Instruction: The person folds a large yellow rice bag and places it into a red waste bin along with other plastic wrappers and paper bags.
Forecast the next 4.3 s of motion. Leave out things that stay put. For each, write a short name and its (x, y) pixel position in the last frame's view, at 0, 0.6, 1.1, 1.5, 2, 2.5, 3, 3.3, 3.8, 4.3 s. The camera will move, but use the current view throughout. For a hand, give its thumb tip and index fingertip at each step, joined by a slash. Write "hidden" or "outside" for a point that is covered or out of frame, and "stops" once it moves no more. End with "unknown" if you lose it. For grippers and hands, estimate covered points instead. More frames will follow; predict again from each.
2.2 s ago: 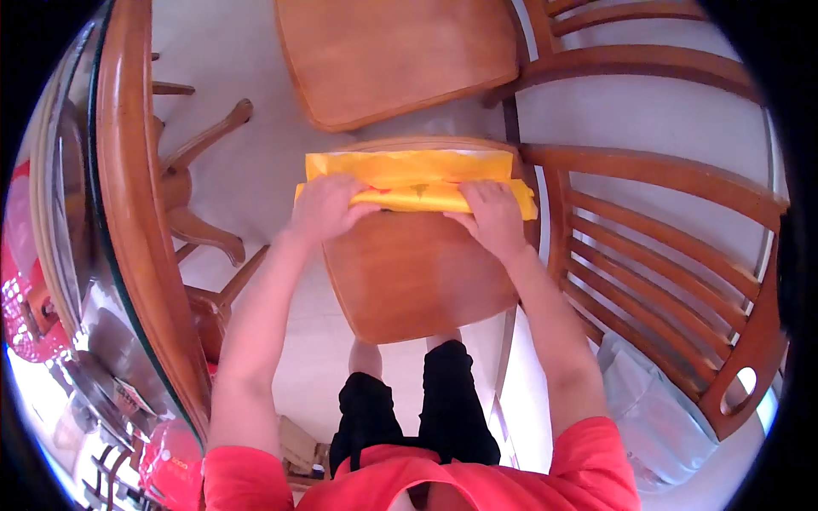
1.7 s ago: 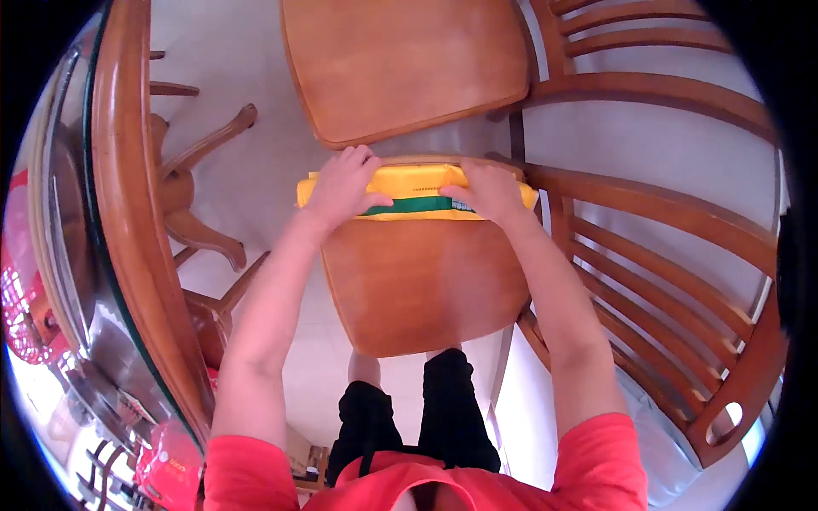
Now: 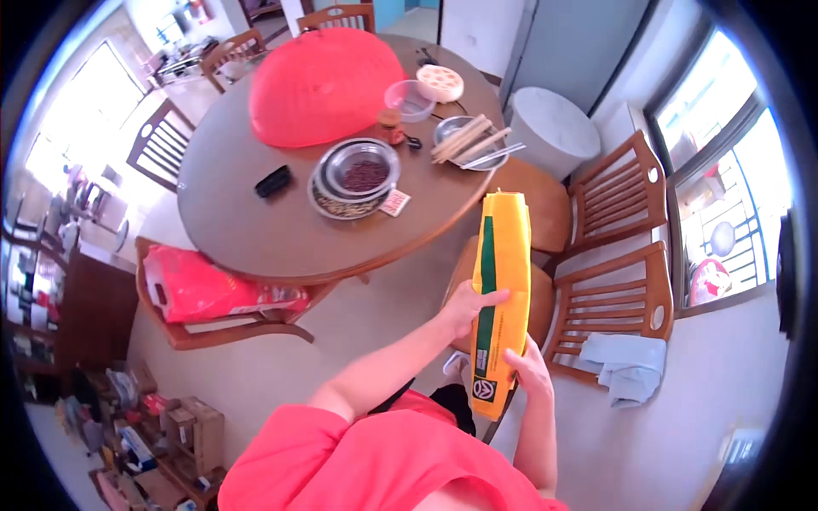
yellow rice bag with green stripe: (501, 300) (386, 384) outside outside outside outside outside outside outside (661, 487)
left hand: (507, 291)/(510, 283) (363, 369)/(366, 338) outside/(425, 495) outside outside outside outside outside outside (658, 494)/(659, 488)
right hand: (499, 340)/(495, 331) (411, 421)/(414, 409) outside/(473, 502) outside outside outside outside outside outside outside

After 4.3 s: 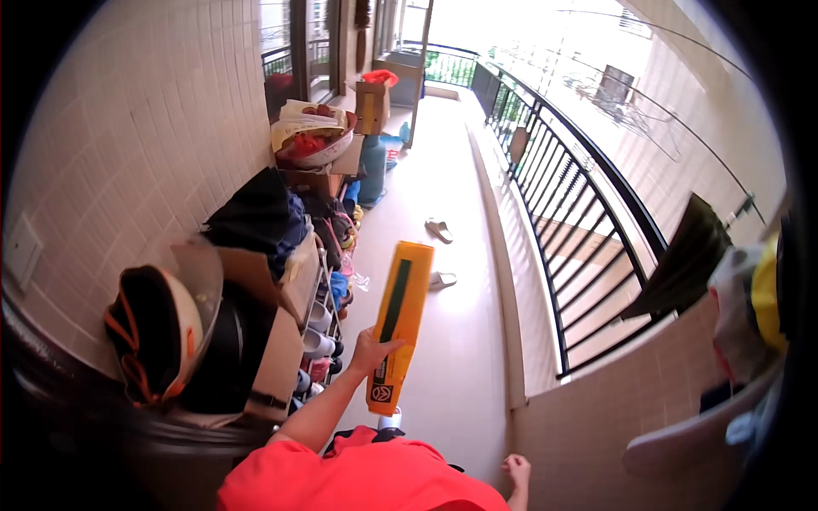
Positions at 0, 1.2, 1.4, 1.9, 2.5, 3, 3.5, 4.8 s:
yellow rice bag with green stripe: (399, 326) (319, 183) (304, 178) (294, 182) (307, 188) (296, 152) (298, 143) (299, 151)
roll of clear plastic bags: hidden (310, 122) (310, 122) (310, 122) (297, 134) (315, 101) (323, 89) (310, 104)
left hand: (405, 343)/(404, 333) (335, 187)/(327, 190) (320, 181)/(312, 185) (315, 180)/(304, 186) (329, 180)/(312, 194) (319, 150)/(299, 158) (316, 141)/(297, 148) (332, 153)/(307, 156)
right hand: (512, 459)/(509, 460) (475, 203)/(474, 209) (454, 205)/(455, 209) (367, 126)/(362, 124) (312, 139)/(298, 127) (324, 105)/(313, 102) (329, 94)/(322, 90) (328, 108)/(320, 102)

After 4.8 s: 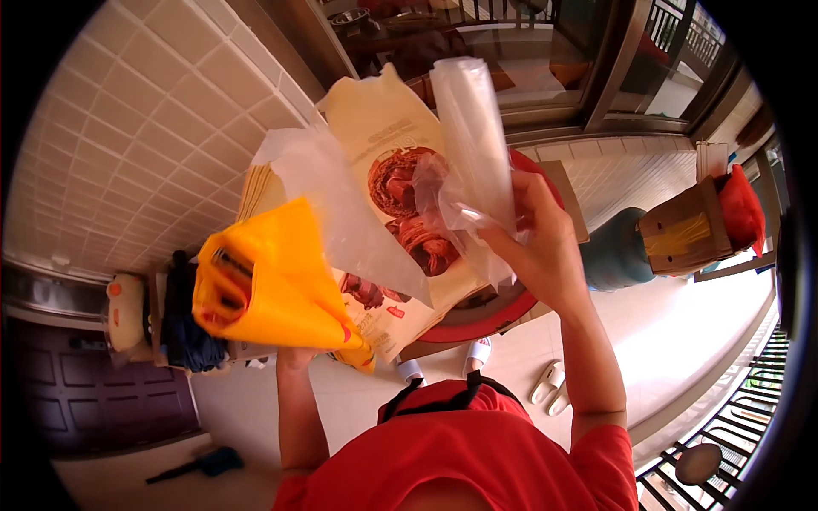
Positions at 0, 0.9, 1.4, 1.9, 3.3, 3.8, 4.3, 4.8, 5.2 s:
yellow rice bag with green stripe: (284, 287) (304, 290) (298, 285) (340, 271) (275, 255) (245, 267) (277, 274) (295, 281) (297, 297)
roll of clear plastic bags: (473, 160) (514, 199) (514, 199) hidden hidden hidden hidden hidden hidden
cream croissant packaging bag: (377, 217) (369, 215) (369, 235) (372, 220) (208, 320) stops
thin yellow rubber band: hidden hidden (423, 237) hidden (408, 168) hidden hidden hidden hidden
left hand: (338, 343)/(321, 291) (296, 321)/(284, 275) (330, 337)/(311, 288) (346, 326)/(336, 290) (298, 303)/(297, 271) (275, 335)/(270, 275) (301, 355)/(293, 306) (319, 341)/(319, 301) (328, 332)/(325, 308)
right hand: (495, 226)/(506, 179) (409, 283)/(393, 271) (502, 310)/(499, 306) (451, 235)/(456, 229) (411, 163)/(419, 158) (279, 297)/(278, 288) (296, 285)/(308, 307) (317, 317)/(305, 251) (267, 314)/(271, 218)

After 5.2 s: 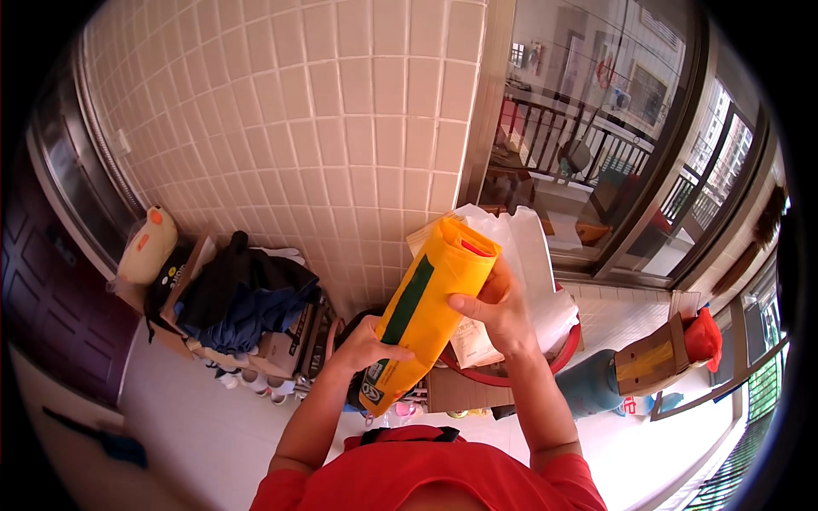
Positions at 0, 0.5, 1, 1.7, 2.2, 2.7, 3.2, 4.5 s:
yellow rice bag with green stripe: (427, 313) (422, 305) (377, 321) (404, 338) (391, 345) (382, 353) (407, 326) (428, 283)
left hand: (412, 356)/(415, 337) (418, 330)/(417, 301) (374, 320)/(384, 280) (396, 332)/(418, 293) (410, 351)/(419, 311) (416, 345)/(424, 299) (428, 282)/(421, 243) (393, 288)/(386, 288)
right hand: (454, 303)/(459, 250) (455, 254)/(460, 222) (468, 268)/(449, 245) (437, 303)/(425, 277) (497, 314)/(470, 275) (467, 322)/(435, 299) (445, 339)/(424, 315) (436, 312)/(431, 301)

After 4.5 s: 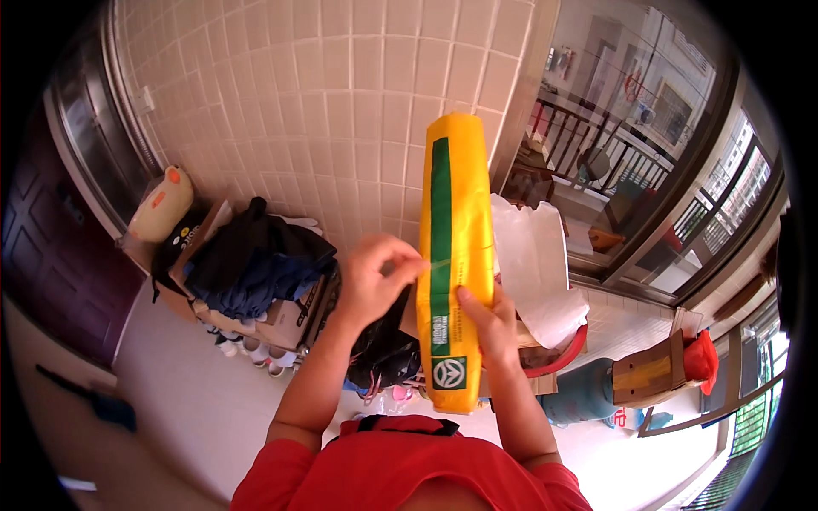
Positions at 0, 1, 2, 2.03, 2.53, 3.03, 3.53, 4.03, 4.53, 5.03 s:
yellow rice bag with green stripe: (455, 262) (382, 249) (393, 236) (390, 235) (381, 233) (365, 225) (602, 205) (661, 283) (684, 284) (623, 255)
roll of clear plastic bags: hidden hidden hidden hidden hidden (564, 276) (671, 309) (638, 283) (668, 294) (602, 259)
cream croissant packaging bag: (521, 268) (521, 268) (521, 268) (521, 268) (521, 268) (521, 268) (521, 268) (521, 268) (505, 288) (401, 273)
thin yellow rubber band: (450, 261) (398, 251) (419, 251) (417, 249) (413, 248) hidden hidden hidden hidden hidden
left hand: (422, 262)/(415, 261) (376, 257)/(381, 238) (394, 253)/(403, 230) (391, 253)/(400, 230) (392, 252)/(403, 231) (377, 235)/(388, 218) (600, 204)/(591, 185) (597, 251)/(584, 210) (472, 297)/(464, 268) (358, 299)/(343, 254)
right hand: (460, 292)/(455, 281) (589, 328)/(611, 297) (589, 258)/(554, 266) (596, 255)/(567, 263) (549, 298)/(546, 284) (565, 280)/(573, 274) (676, 314)/(668, 296) (637, 285)/(632, 279) (665, 298)/(663, 294) (599, 266)/(596, 259)

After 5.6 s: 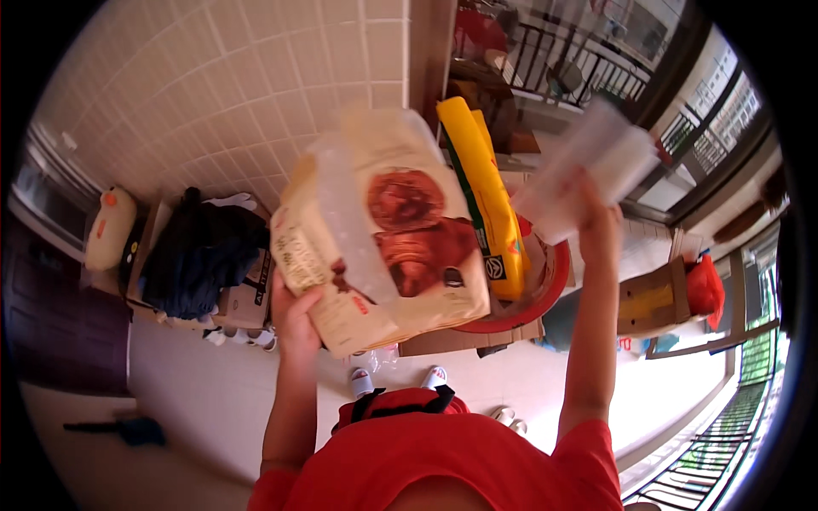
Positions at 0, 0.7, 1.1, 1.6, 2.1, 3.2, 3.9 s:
roll of clear plastic bags: (588, 170) (420, 206) (416, 209) (426, 206) (401, 195) hidden hidden
cream croissant packaging bag: (377, 236) (399, 236) (396, 233) (398, 226) (395, 227) (379, 231) (321, 219)
left hand: (320, 292)/(296, 252) (354, 276)/(331, 242) (334, 261)/(348, 249) (331, 258)/(346, 244) (358, 260)/(356, 238) (354, 271)/(338, 242) (233, 264)/(253, 245)
right hand: (579, 184)/(575, 174) (411, 223)/(405, 217) (410, 231)/(401, 229) (407, 232)/(398, 229) (396, 213)/(390, 213) (423, 273)/(413, 254) (498, 288)/(494, 271)

